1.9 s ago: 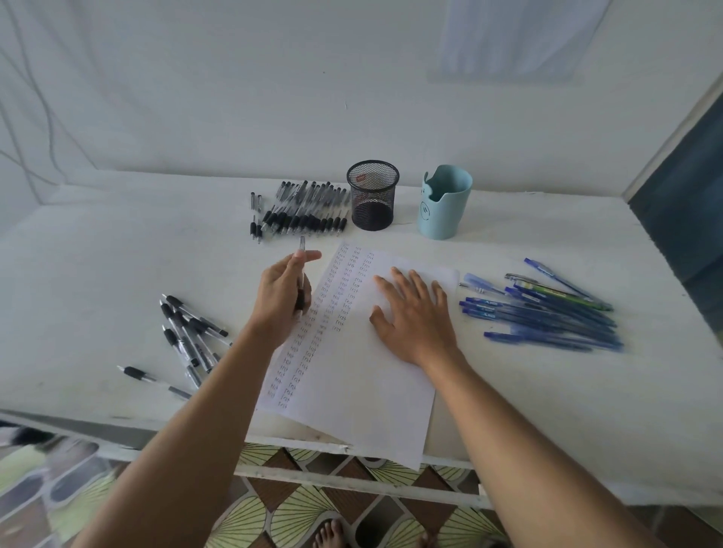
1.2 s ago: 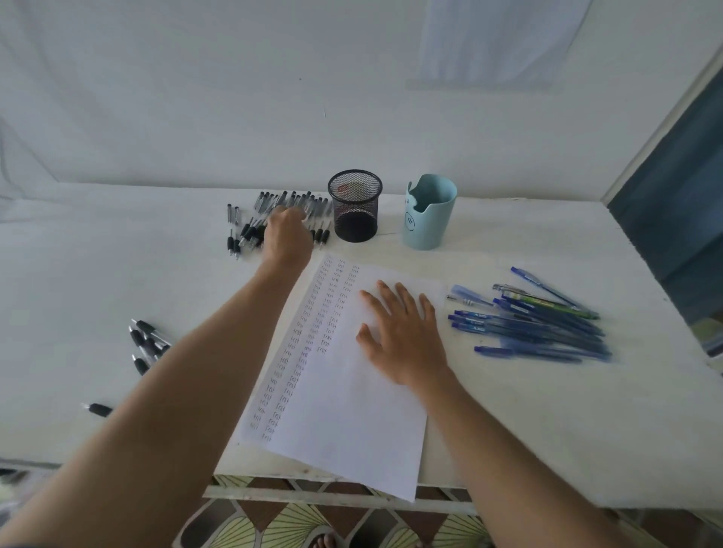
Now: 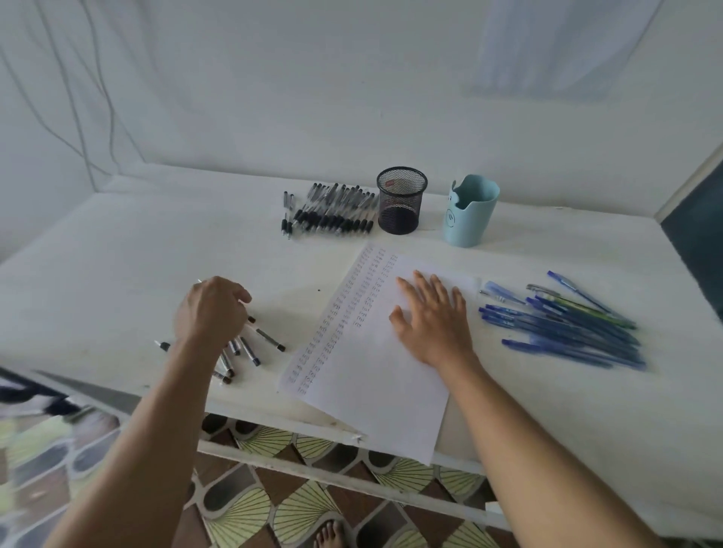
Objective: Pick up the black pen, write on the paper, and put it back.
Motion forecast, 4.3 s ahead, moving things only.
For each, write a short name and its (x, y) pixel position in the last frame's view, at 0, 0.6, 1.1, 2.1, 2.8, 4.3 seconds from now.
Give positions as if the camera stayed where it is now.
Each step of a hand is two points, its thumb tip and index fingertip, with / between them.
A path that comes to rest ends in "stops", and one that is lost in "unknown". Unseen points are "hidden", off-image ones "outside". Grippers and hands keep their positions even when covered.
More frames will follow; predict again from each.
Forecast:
black pen with clear barrel: (260, 331) (277, 273) (334, 281) (323, 287) (330, 287) (322, 274)
left hand: (229, 303)/(250, 294) (284, 279)/(288, 266) (354, 272)/(323, 291) (340, 305)/(332, 302) (338, 308)/(332, 302) (321, 252)/(335, 258)

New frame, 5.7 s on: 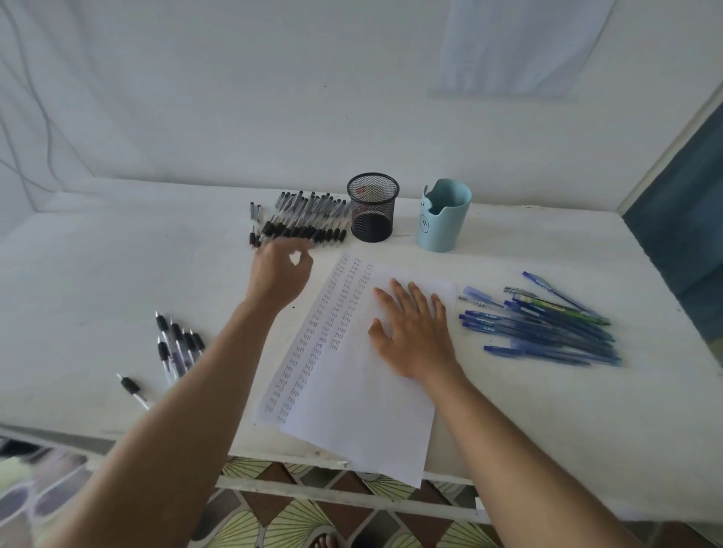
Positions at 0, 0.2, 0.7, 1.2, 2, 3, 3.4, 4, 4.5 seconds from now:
black pen with clear barrel: (199, 380) (199, 380) (199, 380) (248, 318) (296, 304) (309, 314) (312, 314) (313, 315) (307, 314)
left hand: (302, 253)/(313, 245) (267, 292)/(274, 278) (211, 379)/(234, 362) (253, 314)/(260, 305) (315, 271)/(337, 290) (316, 331)/(305, 327) (317, 332)/(308, 327) (319, 332)/(311, 328) (325, 326)/(319, 323)

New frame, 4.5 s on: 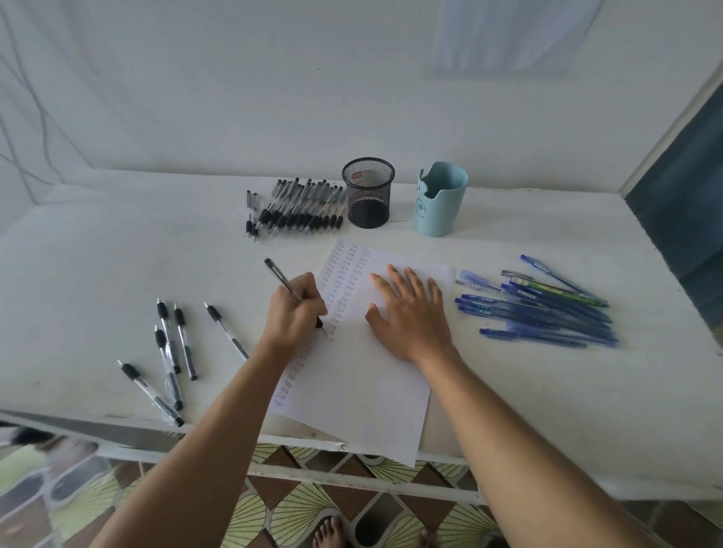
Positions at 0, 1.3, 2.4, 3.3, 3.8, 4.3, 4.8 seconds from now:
black pen with clear barrel: (296, 296) (277, 243) hidden hidden hidden hidden hidden
black pen with clear barrel: (227, 332) (227, 332) (227, 332) (231, 299) (267, 317) (290, 316) (291, 306)
left hand: (320, 312)/(314, 308) (283, 211)/(275, 211) (266, 218)/(272, 216) (247, 296)/(251, 289) (306, 308)/(274, 324) (333, 300)/(289, 317) (325, 276)/(328, 300)

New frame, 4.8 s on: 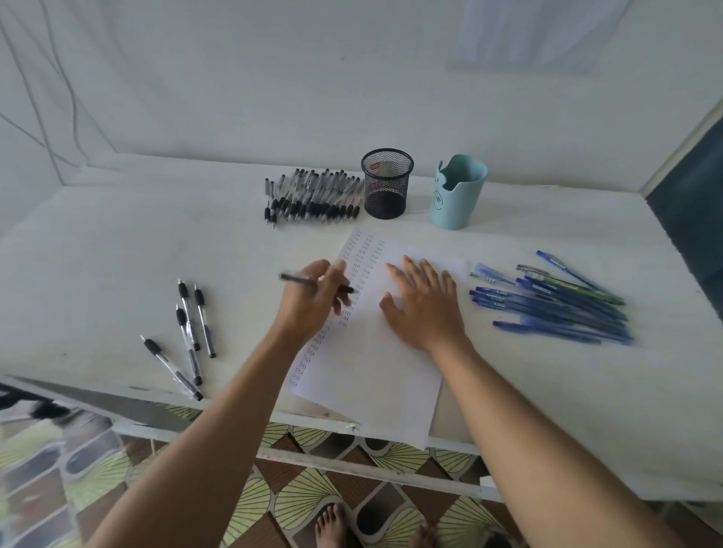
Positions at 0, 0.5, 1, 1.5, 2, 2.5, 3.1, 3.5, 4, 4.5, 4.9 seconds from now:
black pen with clear barrel: (316, 284) (309, 289) (311, 289) (315, 291) (316, 291) (307, 276) (308, 212) (291, 184) hidden hidden hidden
black pen with clear barrel: (189, 315) (189, 315) (189, 315) (189, 315) (189, 315) (189, 315) (189, 315) (189, 315) (189, 315) (192, 333) (225, 298)
left hand: (343, 262)/(345, 286) (325, 310)/(311, 304) (323, 310)/(311, 303) (327, 309)/(317, 305) (328, 311)/(318, 307) (312, 252)/(321, 265) (302, 221)/(307, 208) (284, 211)/(290, 185) (296, 219)/(302, 207) (201, 290)/(194, 284) (219, 276)/(233, 260)

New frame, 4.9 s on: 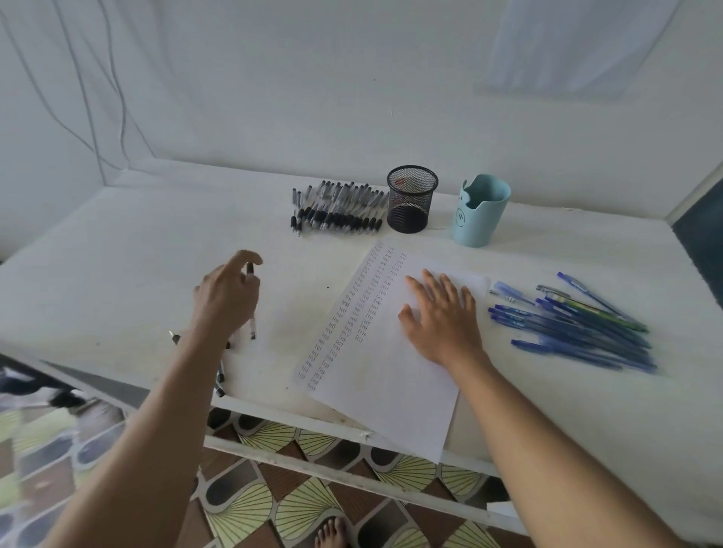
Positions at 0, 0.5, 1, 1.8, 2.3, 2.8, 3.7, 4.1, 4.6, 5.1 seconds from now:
black pen with clear barrel: (252, 299) (320, 293) (355, 295) (322, 303) (326, 301) (330, 305) (333, 309) (302, 285) (323, 271) (309, 194)
left hand: (246, 278)/(261, 264) (351, 271)/(342, 291) (389, 312)/(350, 313) (363, 290)/(348, 307) (341, 324)/(326, 318) (342, 325)/(329, 320) (345, 327)/(336, 323) (322, 278)/(322, 280) (331, 251)/(334, 257) (302, 219)/(303, 200)

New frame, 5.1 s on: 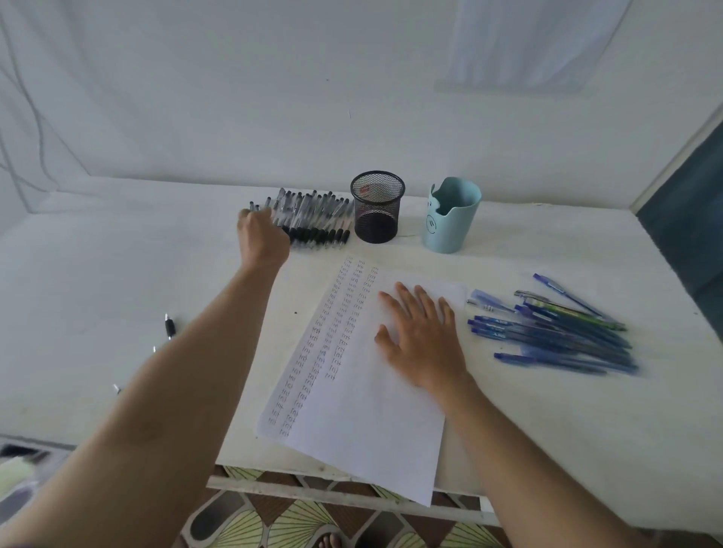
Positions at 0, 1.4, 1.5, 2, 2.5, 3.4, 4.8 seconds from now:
black pen with clear barrel: (171, 329) (208, 330) (249, 326) (275, 344) (303, 354) (274, 351) (298, 355)
left hand: (261, 239)/(261, 217) (208, 303)/(232, 294) (229, 304)/(253, 284) (298, 296)/(342, 309) (345, 333)/(299, 354) (317, 343)/(301, 353) (314, 365)/(300, 362)

